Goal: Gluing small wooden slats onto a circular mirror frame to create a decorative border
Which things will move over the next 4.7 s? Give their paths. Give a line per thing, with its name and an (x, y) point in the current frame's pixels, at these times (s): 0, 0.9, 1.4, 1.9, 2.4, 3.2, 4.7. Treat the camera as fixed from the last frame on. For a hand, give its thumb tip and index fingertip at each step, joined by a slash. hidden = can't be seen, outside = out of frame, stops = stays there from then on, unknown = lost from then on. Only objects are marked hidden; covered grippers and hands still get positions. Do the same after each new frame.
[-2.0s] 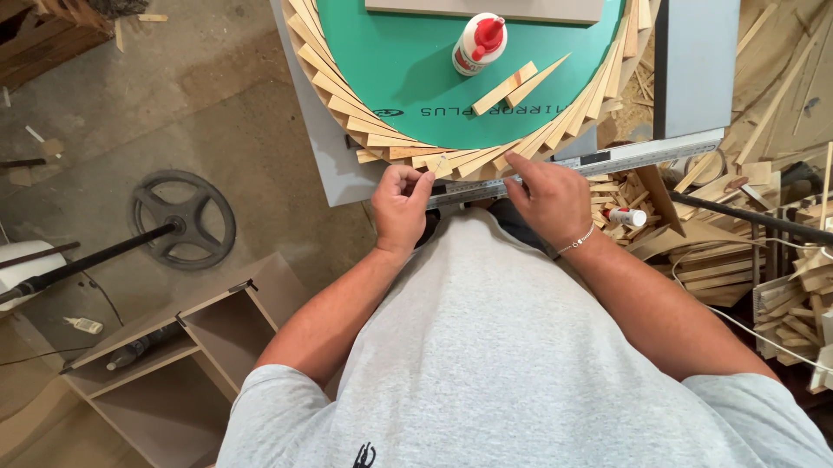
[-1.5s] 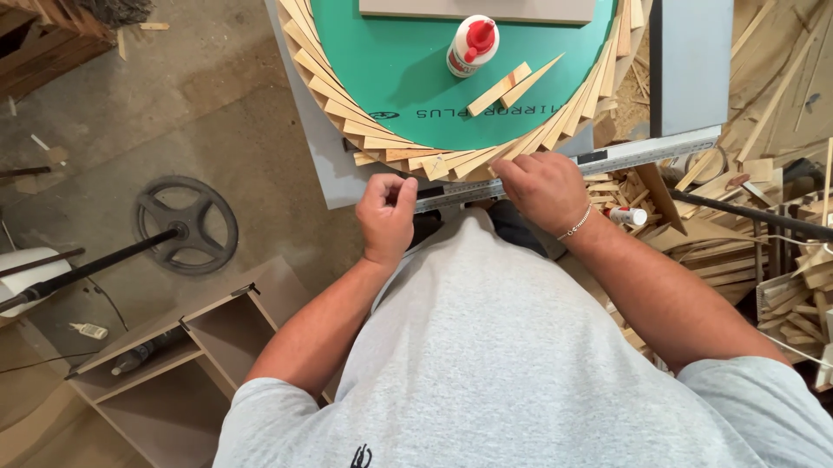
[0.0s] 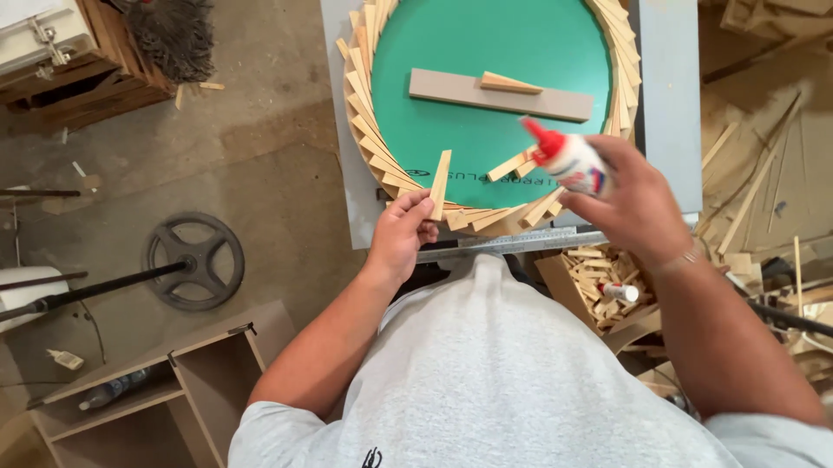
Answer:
white glue bottle with red cap: (570, 160) (569, 248) (566, 261) (568, 145) (507, 125) (495, 137) (495, 137)
tapered wooden slat: (440, 186) (498, 205) (499, 212) (464, 206) (442, 214) (497, 236) (510, 216)
small square wooden spacer: (456, 216) (456, 216) (456, 216) (456, 216) (456, 216) (456, 216) (485, 235)
left hand: (432, 203)/(436, 196) (479, 217)/(485, 214) (480, 220)/(487, 220) (453, 224)/(455, 216) (435, 243)/(430, 239) (486, 254)/(472, 242) (482, 245)/(473, 229)
right hand: (561, 201)/(578, 143) (555, 274)/(609, 222) (555, 279)/(607, 235) (553, 135)/(567, 115) (482, 155)/(489, 132) (516, 229)/(526, 235) (504, 249)/(507, 237)

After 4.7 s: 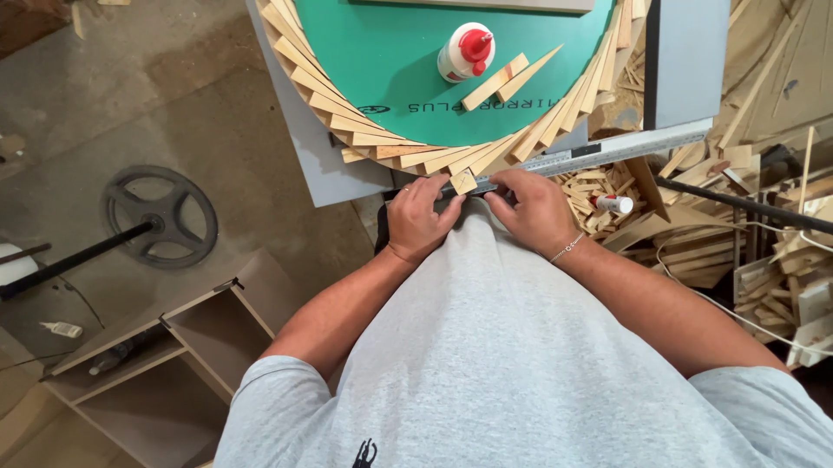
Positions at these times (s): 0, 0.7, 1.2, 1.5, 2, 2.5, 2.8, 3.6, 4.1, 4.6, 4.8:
left hand: (461, 194)/(448, 176) (466, 192)/(450, 179) (465, 192)/(450, 179) (466, 192)/(451, 180) (468, 192)/(450, 180) (467, 191)/(450, 180) (467, 192)/(450, 180) (467, 192)/(452, 181) (467, 193)/(452, 183) (462, 188)/(452, 196) (461, 188)/(450, 194)
right hand: (487, 195)/(490, 180) (491, 187)/(488, 165) (493, 187)/(488, 165) (494, 187)/(486, 167) (491, 190)/(487, 165) (494, 184)/(489, 163) (495, 184)/(488, 163) (496, 183)/(486, 163) (497, 184)/(491, 168) (542, 165)/(542, 157) (535, 167)/(536, 159)

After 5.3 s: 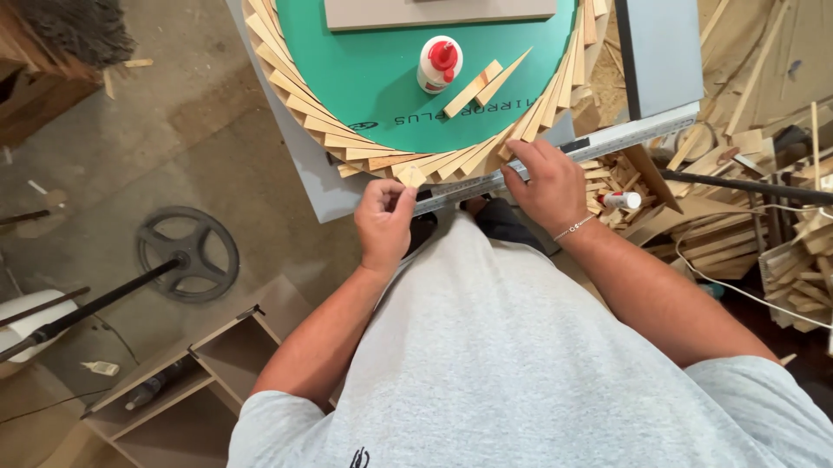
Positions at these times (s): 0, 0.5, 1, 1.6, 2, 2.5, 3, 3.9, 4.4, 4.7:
white glue bottle with red cap: (439, 64) (439, 64) (439, 64) (439, 64) (439, 64) (443, 188) (757, 139) (545, 202) (538, 211) (551, 55)
tapered wooden slat: (517, 135) (519, 131) (486, 176) (425, 233) (358, 181) (357, 179) (391, 155) (447, 176) (447, 177) (417, 168)
left hand: (409, 189)/(403, 189) (397, 179)/(392, 182) (475, 234)/(462, 198) (424, 237)/(414, 229) (373, 212)/(364, 192) (362, 193)/(364, 191) (386, 175)/(395, 157) (428, 191)/(444, 170) (429, 193)/(445, 170) (409, 191)/(415, 174)
right hand: (502, 169)/(510, 148) (513, 159)/(510, 153) (471, 220)/(474, 210) (444, 230)/(457, 221) (447, 109)/(453, 36) (452, 199)/(428, 157) (758, 191)/(735, 64) (506, 244)/(547, 169) (507, 249)/(542, 174) (504, 112)/(529, 40)

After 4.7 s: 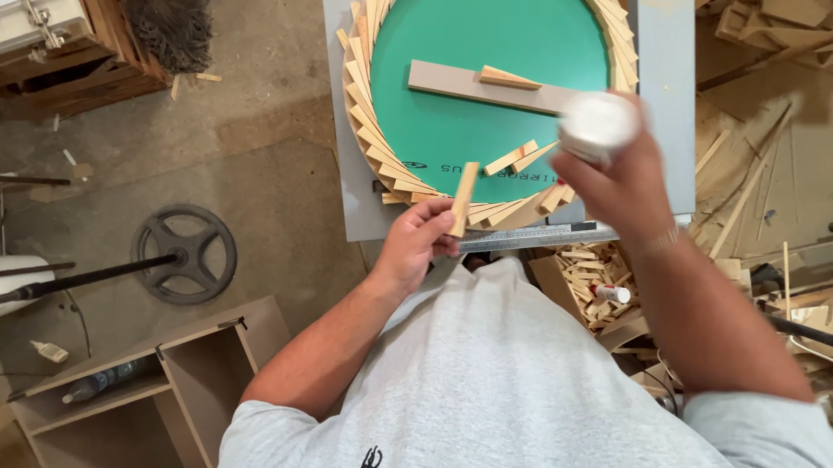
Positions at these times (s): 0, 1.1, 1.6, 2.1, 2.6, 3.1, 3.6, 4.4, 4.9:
white glue bottle with red cap: (595, 130) (477, 133) stops
tapered wooden slat: (463, 199) (444, 212) (509, 237) (524, 212) stops
small square wooden spacer: (439, 202) (439, 202) (439, 202) (440, 202) (486, 238) (500, 230) (497, 227) (504, 229) (507, 229)
left hand: (451, 217)/(457, 206) (437, 233)/(431, 228) (504, 245)/(494, 241) (440, 209)/(440, 199) (486, 241)/(478, 242) (501, 236)/(494, 234) (499, 235)/(497, 232) (507, 237)/(507, 228) (513, 235)/(508, 225)
right hand: (553, 163)/(581, 115) (469, 228)/(476, 227) (527, 234)/(526, 237) (536, 204)/(540, 213) (533, 199)/(537, 205) (538, 195)/(539, 200) (537, 197)/(540, 200) (538, 202)/(542, 204) (541, 208)/(539, 205)

